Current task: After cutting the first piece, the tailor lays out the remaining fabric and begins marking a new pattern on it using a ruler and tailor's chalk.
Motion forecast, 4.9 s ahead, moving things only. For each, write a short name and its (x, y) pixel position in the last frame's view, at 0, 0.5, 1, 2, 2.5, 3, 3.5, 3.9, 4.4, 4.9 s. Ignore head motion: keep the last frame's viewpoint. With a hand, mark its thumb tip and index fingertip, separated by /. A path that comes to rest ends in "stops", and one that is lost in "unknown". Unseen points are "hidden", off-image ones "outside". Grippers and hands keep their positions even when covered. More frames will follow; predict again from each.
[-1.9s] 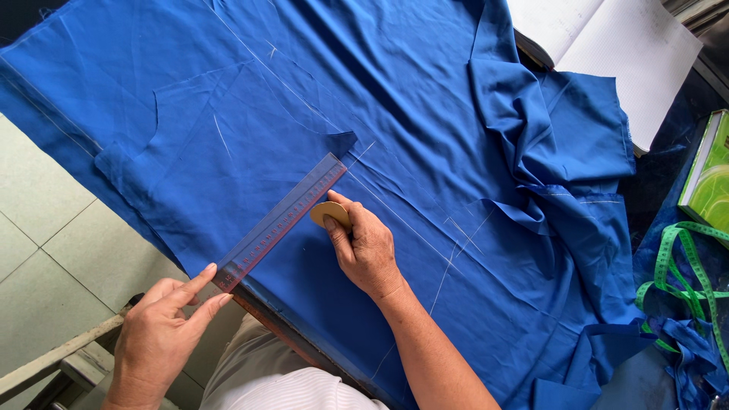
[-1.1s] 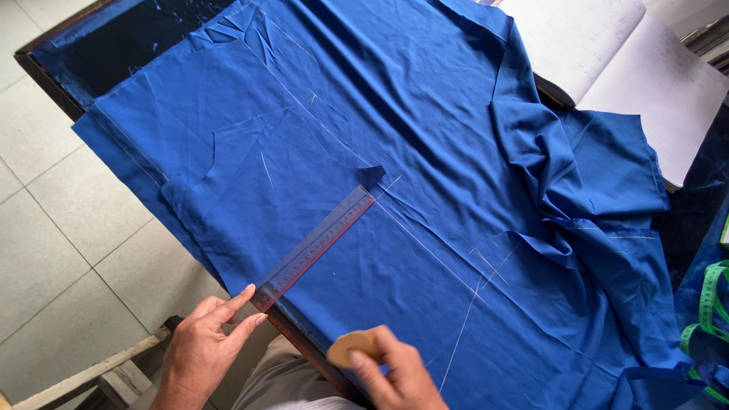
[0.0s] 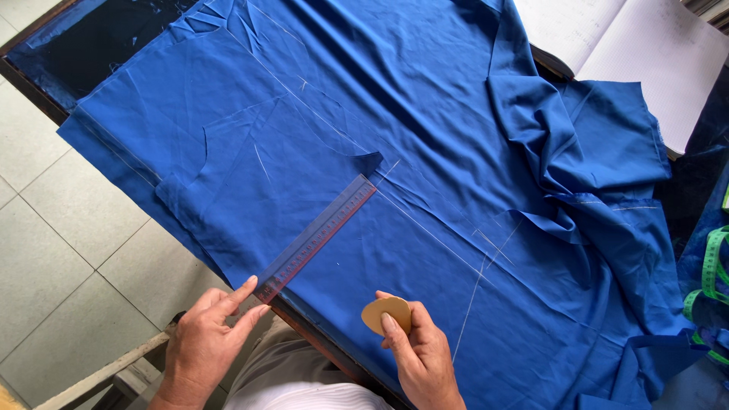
long clear ruler with red markings: (285, 271) (285, 275) (258, 250) (343, 221) (372, 223) (358, 214) (353, 215) (356, 214) (351, 216) (357, 219)
yellow tailor's chalk: (386, 315) (376, 198) (369, 200) (533, 323) (503, 327) (500, 324) (462, 266) (367, 194) (485, 273) (516, 276)
left hand: (264, 319)/(255, 286) (265, 318)/(256, 286) (238, 304)/(226, 271) (322, 210)/(310, 209) (377, 261)/(369, 229) (385, 270)/(379, 232) (389, 271)/(379, 233) (390, 270)/(379, 237) (391, 270)/(377, 235) (383, 264)/(380, 236)
right hand: (388, 324)/(380, 315) (379, 209)/(377, 202) (372, 208)/(375, 212) (529, 336)/(544, 329) (496, 333)/(514, 320) (495, 331)/(510, 314) (457, 275)/(461, 267) (367, 203)/(372, 200) (488, 283)/(489, 277) (516, 283)/(529, 282)

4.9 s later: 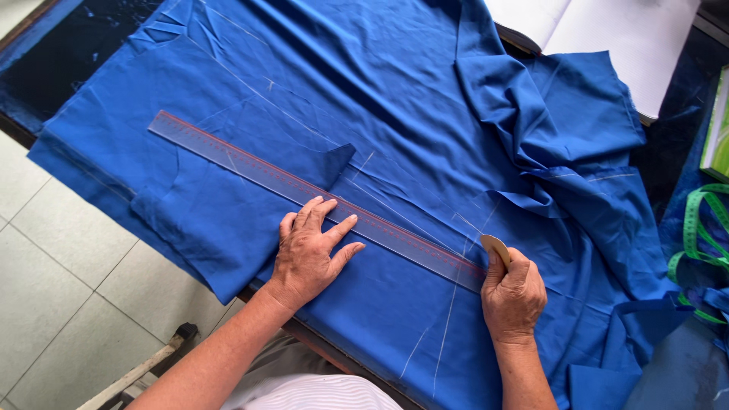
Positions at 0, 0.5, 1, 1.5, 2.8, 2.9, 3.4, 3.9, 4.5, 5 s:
long clear ruler with red markings: (333, 210) (289, 230) (258, 282) (70, 290) (283, 251) (283, 251) (284, 250) (238, 182) (279, 197) (279, 213)
yellow tailor's chalk: (496, 251) (485, 289) (455, 317) (393, 286) (371, 162) (367, 167) (353, 168) (498, 274) (421, 299) (477, 258)
left hand: (362, 251)/(356, 224) (243, 265)/(257, 256) (228, 271)/(230, 267) (52, 140)/(63, 163) (274, 271)/(276, 245) (274, 271)/(276, 244) (277, 270)/(279, 243) (217, 199)/(210, 183) (225, 147)/(225, 155) (223, 205)/(212, 202)
right hand: (496, 258)/(508, 256) (487, 298)/(500, 295) (458, 327)/(463, 321) (400, 293)/(395, 292) (372, 174)/(376, 175) (367, 177)/(373, 179) (355, 176)/(360, 176) (490, 278)/(494, 276) (412, 308)/(422, 299) (477, 270)/(478, 261)

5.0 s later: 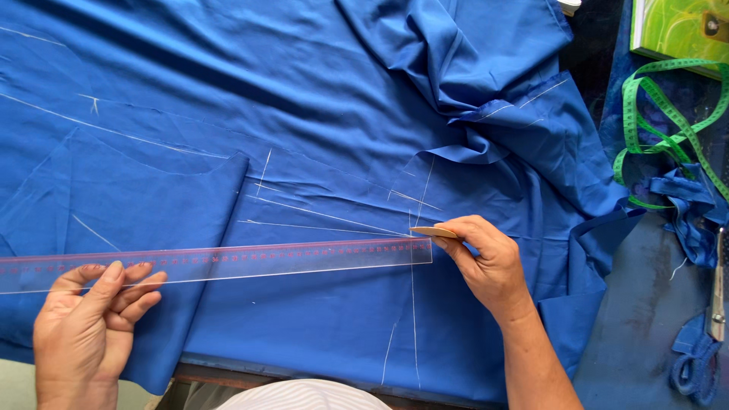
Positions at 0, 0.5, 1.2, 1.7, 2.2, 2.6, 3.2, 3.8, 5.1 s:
long clear ruler with red markings: (188, 265) (183, 257) (165, 242) (153, 224) (129, 201) (117, 178) (126, 136) (165, 88) (71, 280)
yellow tailor's chalk: (434, 232) (428, 234) (404, 234) (365, 231) (331, 224) (308, 220) (280, 209) (270, 197) (538, 285)
left hand: (119, 271)/(103, 274) (116, 260)/(96, 263) (105, 243)/(79, 248) (105, 221)/(74, 224) (101, 193)/(79, 198) (107, 173)/(86, 174) (125, 130)/(103, 130) (174, 87)/(153, 79) outside
right hand: (437, 245)/(436, 236) (430, 245)/(429, 234) (409, 245)/(407, 235) (371, 241)/(369, 233) (336, 235)/(337, 229) (312, 230)/(314, 225) (282, 219)/(285, 218) (271, 206)/(273, 208) (526, 294)/(523, 274)

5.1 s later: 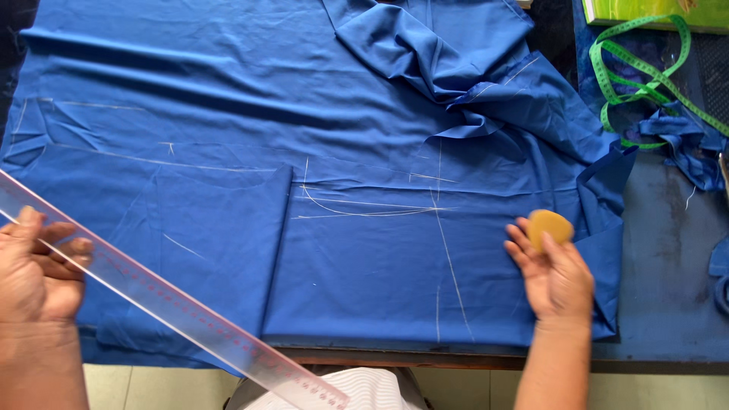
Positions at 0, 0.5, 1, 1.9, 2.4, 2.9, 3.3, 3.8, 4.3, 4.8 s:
long clear ruler with red markings: (154, 296) (301, 284) (343, 252) (477, 203) (520, 257) (409, 323) stops
yellow tailor's chalk: (549, 230) (542, 285) (418, 341) (500, 329) (502, 360) (432, 382) (429, 379) (427, 382) stops
cut blue fabric piece: (188, 256) (188, 256) (188, 256) (250, 285) (319, 297) stops
left hand: (36, 216)/(39, 228) (273, 260)/(270, 265) (322, 261)/(325, 274) (283, 255)/(273, 248) (365, 266)/(369, 262) (371, 257)/(370, 224) (372, 252)/(370, 224) (372, 250)/(368, 229) (374, 251)/(369, 225) (375, 251)/(372, 223)
right hand: (539, 240)/(534, 226) (538, 300)/(528, 278) (420, 355)/(418, 336) (492, 343)/(495, 327) (492, 373)/(492, 357) (425, 390)/(426, 386) (421, 388)/(423, 384) unknown

